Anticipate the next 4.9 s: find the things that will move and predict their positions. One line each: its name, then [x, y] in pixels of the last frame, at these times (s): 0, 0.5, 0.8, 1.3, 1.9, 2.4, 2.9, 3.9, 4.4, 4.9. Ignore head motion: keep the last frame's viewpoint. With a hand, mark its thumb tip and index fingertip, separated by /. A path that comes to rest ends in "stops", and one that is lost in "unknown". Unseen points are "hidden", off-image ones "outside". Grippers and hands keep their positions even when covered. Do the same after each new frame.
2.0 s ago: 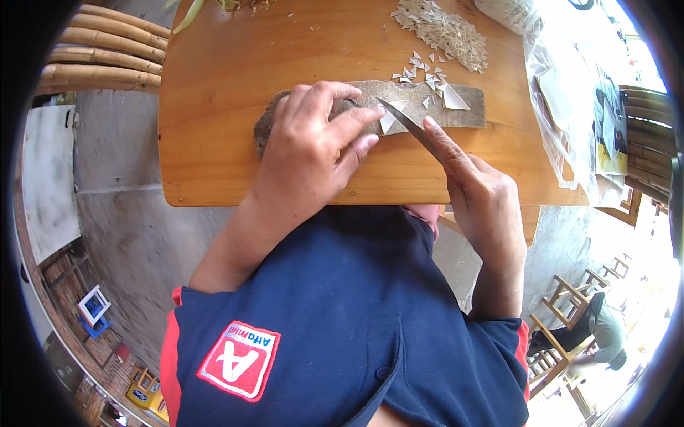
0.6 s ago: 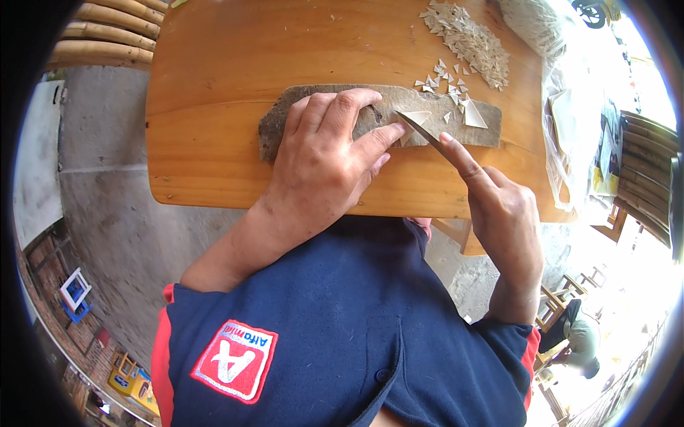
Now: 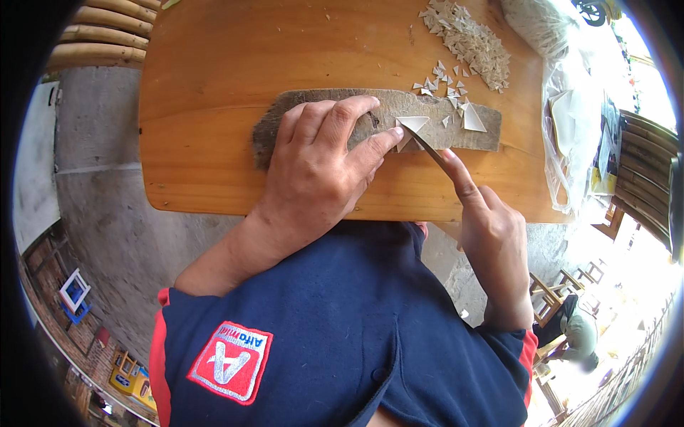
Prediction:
kitchen knife: [436, 157] [438, 164] [442, 162] [427, 155] [433, 166] [439, 154] [420, 167] [421, 158] [420, 154] [433, 161]
thin white triangular piece: [411, 125] [424, 110] stops
left hand: [371, 158]/[392, 132] [385, 144]/[391, 124] [378, 143]/[392, 123] [374, 155]/[394, 133] [372, 152]/[391, 131] [368, 160]/[391, 129] [372, 169]/[385, 134] [369, 167]/[389, 135] [371, 164]/[387, 136] [369, 159]/[385, 132]
right hand: [465, 212]/[444, 148] [462, 205]/[451, 158] [463, 202]/[450, 153] [449, 200]/[433, 145] [433, 219]/[442, 157] [466, 202]/[449, 149] [429, 218]/[437, 153] [454, 206]/[426, 153] [449, 210]/[424, 146] [446, 211]/[442, 154]

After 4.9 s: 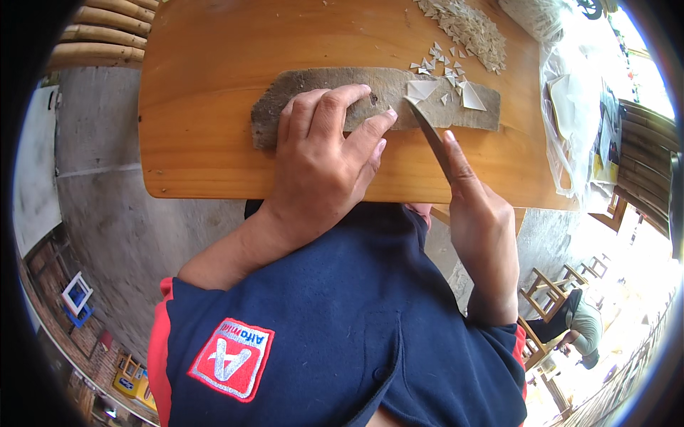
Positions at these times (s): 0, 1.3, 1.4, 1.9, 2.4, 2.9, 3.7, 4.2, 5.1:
kitchen knife: [435, 143] [411, 150] [411, 150] [416, 159] [465, 155] [468, 166] [439, 136] [432, 134] [434, 151]
left hand: [369, 141]/[386, 113] [366, 142]/[385, 117] [366, 142]/[384, 117] [367, 138]/[383, 115] [376, 106]/[374, 97] [402, 94]/[395, 77] [387, 128]/[405, 105] [384, 139]/[406, 114] [383, 132]/[403, 109]
right hand: [450, 195]/[443, 134] [427, 207]/[423, 140] [427, 207]/[422, 140] [432, 209]/[431, 145] [470, 190]/[476, 145] [470, 200]/[481, 160] [447, 188]/[452, 125] [464, 187]/[443, 128] [439, 203]/[452, 140]

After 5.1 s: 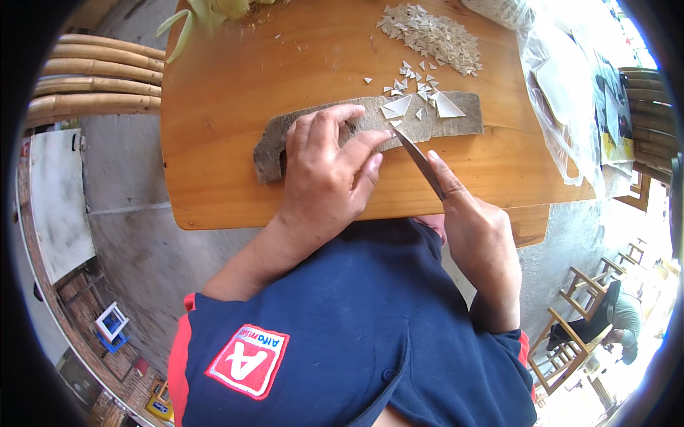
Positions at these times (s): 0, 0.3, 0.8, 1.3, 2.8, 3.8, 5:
kitchen knife: [422, 164] [425, 147] [415, 149] [416, 153] [435, 142] [443, 138] [437, 161]
left hand: [370, 155]/[383, 131] [367, 139]/[378, 113] [368, 141]/[379, 114] [367, 150]/[381, 124] [451, 421]/outside [466, 424]/outside [363, 144]/[381, 122]
right hand: [438, 213]/[434, 151] [451, 197]/[438, 139] [438, 206]/[429, 141] [437, 205]/[428, 140] [473, 177]/[445, 136] [489, 167]/[451, 132] [467, 192]/[446, 152]

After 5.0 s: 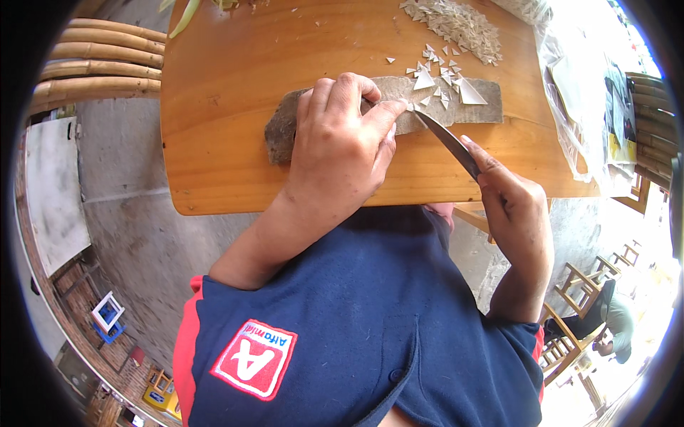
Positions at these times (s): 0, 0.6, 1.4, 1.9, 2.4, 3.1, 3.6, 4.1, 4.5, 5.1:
kitchen knife: [455, 147] [449, 141] [451, 137] [448, 137] [441, 153] [444, 131] [474, 93] [437, 139] [428, 138] [426, 140]
thin white triangular piece: [424, 80] [424, 80] [424, 80] [424, 80] [424, 80] [413, 62] [411, 86] [409, 111] [414, 109] [415, 107]
left hand: [381, 126]/[401, 104] [388, 137]/[410, 117] [387, 141]/[410, 118] [386, 142]/[412, 120] [379, 105]/[398, 84] [410, 71]/[410, 54] [403, 107]/[410, 92] [383, 129]/[401, 111] [380, 137]/[399, 114] [384, 131]/[401, 111]
right hand: [484, 181]/[465, 139] [478, 177]/[459, 132] [487, 173]/[461, 132] [485, 177]/[460, 134] [476, 187]/[458, 149] [475, 166]/[457, 128] [496, 125]/[484, 88] [456, 186]/[452, 129] [447, 188]/[442, 129] [443, 195]/[441, 131]

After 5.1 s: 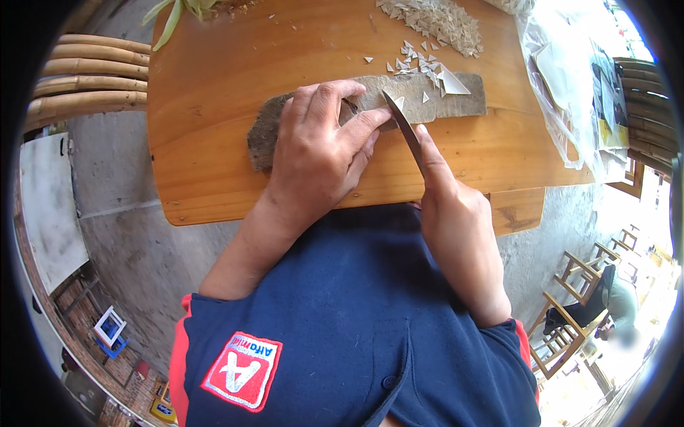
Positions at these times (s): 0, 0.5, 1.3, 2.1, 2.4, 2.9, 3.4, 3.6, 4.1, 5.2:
kitchen knife: [410, 138] [434, 148] [419, 149] [418, 148] [419, 148] [438, 148] [428, 130] [427, 129] [418, 126] [439, 141]
thin white triangular piece: [397, 105] [414, 99] stops
left hand: [367, 131]/[382, 110] [363, 135]/[377, 109] [369, 146]/[385, 118] unknown
right hand: [430, 192]/[425, 128] [455, 194]/[442, 138] [441, 196]/[430, 140] [443, 196]/[430, 140] [445, 202]/[429, 140] [459, 191]/[447, 148] [472, 152]/[436, 118] [474, 148]/[436, 116] [473, 149]/[423, 113] [458, 179]/[449, 135]

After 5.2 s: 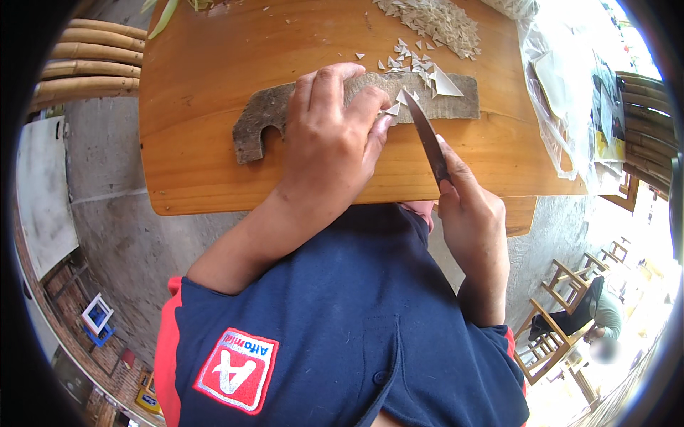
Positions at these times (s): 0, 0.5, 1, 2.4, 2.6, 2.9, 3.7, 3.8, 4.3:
kitchen knife: [430, 142] [419, 141] [411, 134] [421, 150] [396, 155] [433, 114] [417, 127] [408, 127] [395, 129]
thin white triangular piece: [402, 97] [402, 97] [402, 97] [403, 91] [395, 67] [367, 80] [372, 103] [375, 102] [375, 109]
left hand: [379, 118]/[384, 105] [373, 132]/[386, 113] [369, 130]/[388, 112] [385, 87]/[389, 76] [375, 68]/[374, 61] [357, 83]/[355, 75] [354, 113]/[358, 96] [357, 130]/[368, 106] [355, 135]/[368, 109]
right hand: [446, 182]/[440, 137] [436, 185]/[429, 133] [428, 193]/[424, 127] [435, 193]/[431, 146] [426, 193]/[409, 146] [456, 148]/[440, 106] [436, 169]/[426, 113] [430, 174]/[415, 113] [418, 180]/[405, 117]

